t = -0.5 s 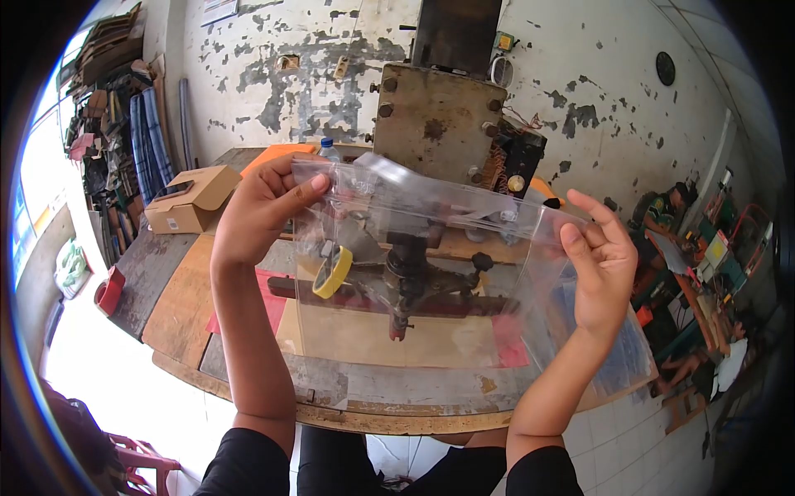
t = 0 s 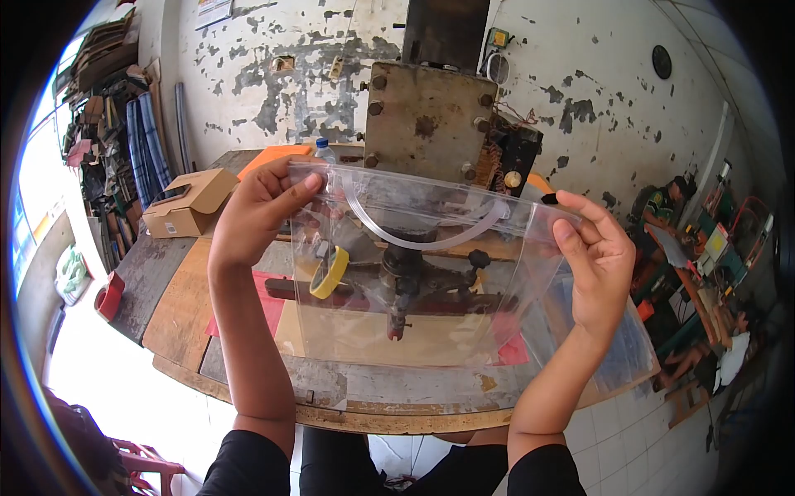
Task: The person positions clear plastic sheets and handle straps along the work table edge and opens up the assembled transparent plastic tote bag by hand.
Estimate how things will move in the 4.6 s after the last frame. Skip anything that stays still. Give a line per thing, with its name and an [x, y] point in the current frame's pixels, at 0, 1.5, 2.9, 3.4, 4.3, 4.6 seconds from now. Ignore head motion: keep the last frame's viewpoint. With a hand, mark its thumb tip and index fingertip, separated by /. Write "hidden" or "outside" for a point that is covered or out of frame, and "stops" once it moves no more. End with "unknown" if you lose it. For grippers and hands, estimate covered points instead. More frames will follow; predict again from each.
transparent plastic tote bag with handles: [422, 270] [417, 266] [429, 301] [433, 301] [441, 297] [442, 297]
left hand: [315, 179]/[325, 174] [314, 179]/[324, 165] [339, 196]/[350, 181] [340, 200]/[351, 182] [349, 204]/[363, 173] [346, 194]/[363, 173]
right hand: [558, 221]/[562, 193] [560, 222]/[562, 199] [580, 220]/[580, 199] [581, 218]/[579, 201] [576, 214]/[572, 200] [575, 215]/[571, 202]

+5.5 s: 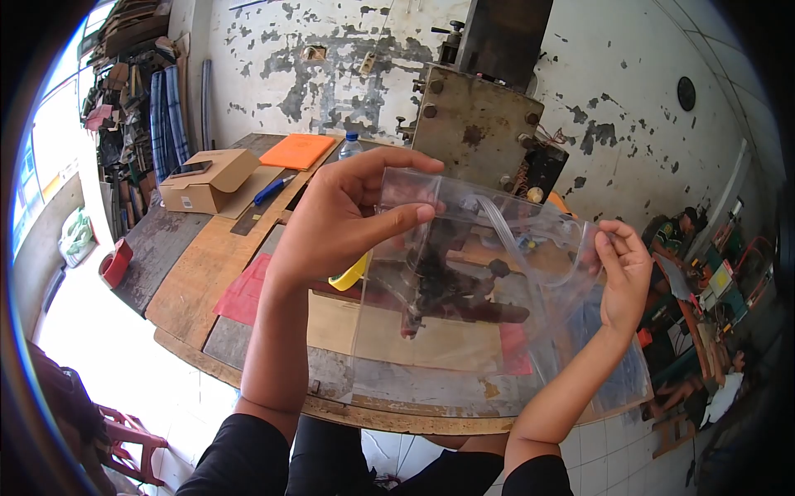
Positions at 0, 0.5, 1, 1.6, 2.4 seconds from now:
transparent plastic tote bag with handles: [470, 301] [465, 301] [466, 289] [464, 283] [456, 266]
left hand: [428, 211]/[429, 169] [430, 201]/[423, 176] [400, 171]/[396, 162] [378, 162]/[371, 152] [355, 162]/[352, 153]
right hand: [604, 235]/[601, 224] [601, 236]/[599, 225] [601, 243]/[602, 230] [599, 252]/[602, 241] [585, 258]/[590, 241]

